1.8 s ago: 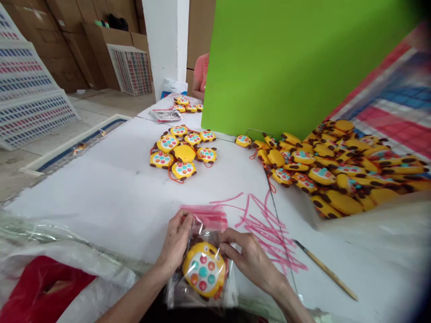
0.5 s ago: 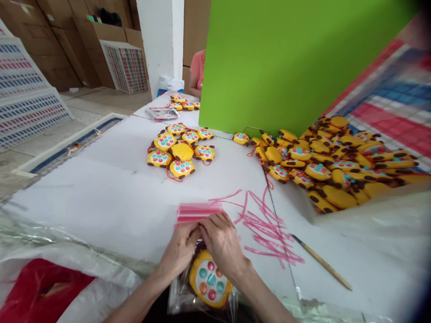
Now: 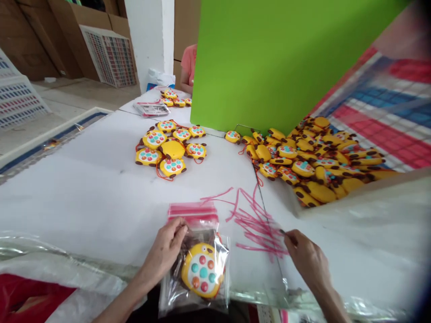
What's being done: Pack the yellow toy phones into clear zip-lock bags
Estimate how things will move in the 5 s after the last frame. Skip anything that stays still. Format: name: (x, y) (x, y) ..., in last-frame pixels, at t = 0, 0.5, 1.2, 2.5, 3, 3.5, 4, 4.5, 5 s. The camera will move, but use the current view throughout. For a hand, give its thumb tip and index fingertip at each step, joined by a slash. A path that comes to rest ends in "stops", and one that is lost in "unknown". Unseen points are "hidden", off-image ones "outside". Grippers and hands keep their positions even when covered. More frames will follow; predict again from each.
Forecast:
yellow toy phone: (203, 271) (201, 270) (199, 273) hidden (51, 144) stops
yellow toy phone: (172, 149) (172, 149) (172, 149) (172, 149) (178, 148) (171, 159) (202, 211) (213, 208) (211, 211)
right hand: (281, 236)/(282, 241) (238, 245)/(238, 247) (225, 241)/(229, 248) (255, 248)/(254, 253) unknown

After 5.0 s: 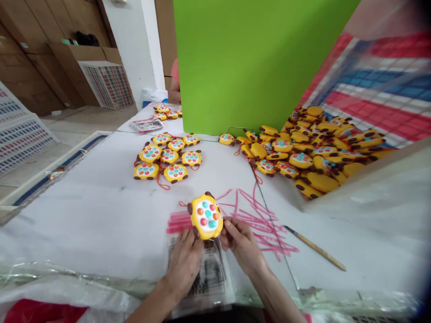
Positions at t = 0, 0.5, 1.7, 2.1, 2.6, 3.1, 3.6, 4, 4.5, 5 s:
yellow toy phone: (206, 216) (209, 247) (198, 287) (201, 280) (195, 218) (199, 225) (195, 241) (196, 247) (193, 251) (193, 257)
clear zip-lock bag: hidden (196, 284) (180, 284) (178, 284) (200, 269) (194, 271) (194, 269) (195, 264) stops
left hand: (201, 242)/(207, 234) (194, 246)/(198, 228) (194, 247)/(201, 229) (197, 244)/(202, 246) (197, 246)/(204, 242) (173, 228)/(176, 229) (181, 225)/(184, 226) (186, 215)/(183, 213) stops
right hand: (224, 221)/(223, 228) (231, 232)/(229, 241) (206, 255)/(213, 264) (218, 247)/(219, 257) (215, 222)/(212, 221) (221, 221)/(218, 224) (216, 229)/(212, 235) (210, 231)/(203, 230) (212, 239)/(209, 244) (205, 237)/(206, 242)

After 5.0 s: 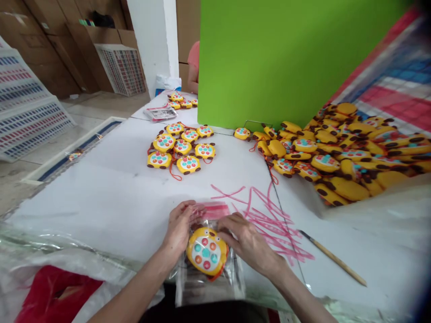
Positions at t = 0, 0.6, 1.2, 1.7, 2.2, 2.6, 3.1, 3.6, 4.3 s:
yellow toy phone: (207, 251) (208, 260) (211, 269) (210, 260) (209, 263) (209, 264) (209, 267) (72, 119) hidden
clear zip-lock bag: (207, 256) (208, 262) (206, 268) (206, 263) (209, 265) (205, 265) (207, 265) (67, 120) hidden
left hand: (199, 205)/(195, 204) (200, 219)/(199, 217) (202, 223)/(207, 229) (196, 222)/(194, 227) (196, 224)/(194, 228) (190, 225)/(188, 226) (190, 231)/(184, 238) (72, 156)/(67, 150) (186, 170)/(182, 172)
right hand: (218, 233)/(218, 238) (208, 230)/(205, 234) (210, 214)/(208, 219) (297, 241)/(299, 245) (229, 230)/(228, 231) (232, 230)/(231, 232) (237, 236)/(227, 242) (222, 194)/(216, 195) (192, 173)/(193, 164)

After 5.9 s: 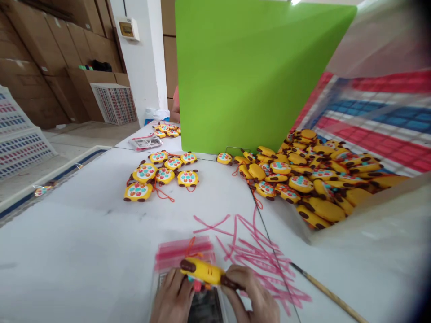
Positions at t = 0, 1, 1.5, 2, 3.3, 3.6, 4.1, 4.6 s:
yellow toy phone: (204, 272) (202, 249) (202, 312) (200, 258) (197, 259) (197, 289) (196, 290) (194, 299)
clear zip-lock bag: hidden (194, 317) outside (192, 319) (185, 305) (188, 301) (189, 298) (184, 307)
left hand: (190, 287)/(197, 279) (185, 285)/(196, 269) (187, 281)/(195, 270) (195, 275)/(200, 277) (175, 251)/(180, 259) (183, 245)/(186, 255) (181, 245)/(185, 253) (186, 249)/(189, 256)
right hand: (226, 283)/(224, 280) (224, 241)/(223, 243) (221, 281)/(215, 287) (222, 247)/(220, 253) (218, 246)/(214, 248) (210, 262)/(211, 274) (202, 285)/(203, 283) (203, 301)/(200, 300)

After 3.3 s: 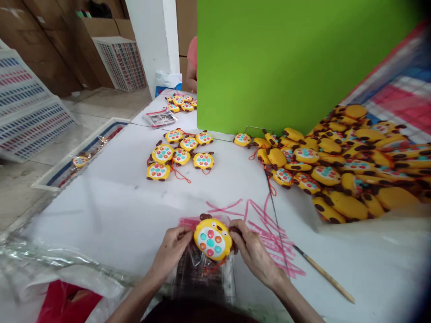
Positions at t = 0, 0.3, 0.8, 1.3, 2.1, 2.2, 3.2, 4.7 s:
yellow toy phone: (213, 239) (212, 260) (211, 259) (210, 265) (209, 274) (210, 275) (212, 271) hidden
right hand: (232, 231)/(228, 232) (223, 241)/(224, 249) (216, 255)/(216, 254) (216, 265)/(214, 265) (210, 248)/(210, 251) (207, 244)/(206, 245) (279, 280)/(278, 278) (229, 250)/(224, 257)

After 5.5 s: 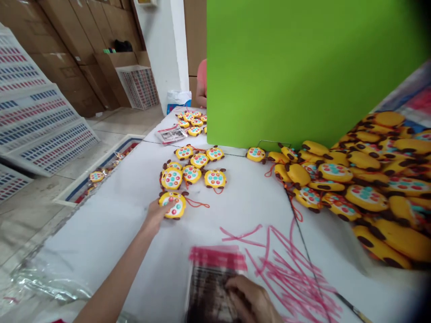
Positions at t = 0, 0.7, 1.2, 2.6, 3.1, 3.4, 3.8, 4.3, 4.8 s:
yellow toy phone: (172, 205) (215, 271) (223, 281) (233, 299) (235, 300) (236, 301) (238, 301) (237, 302) (237, 305)
thin wooden-handled tool: (354, 309) (354, 309) (354, 309) (311, 316) outside outside outside outside outside
left hand: (179, 199)/(174, 200) (217, 268)/(214, 253) unknown

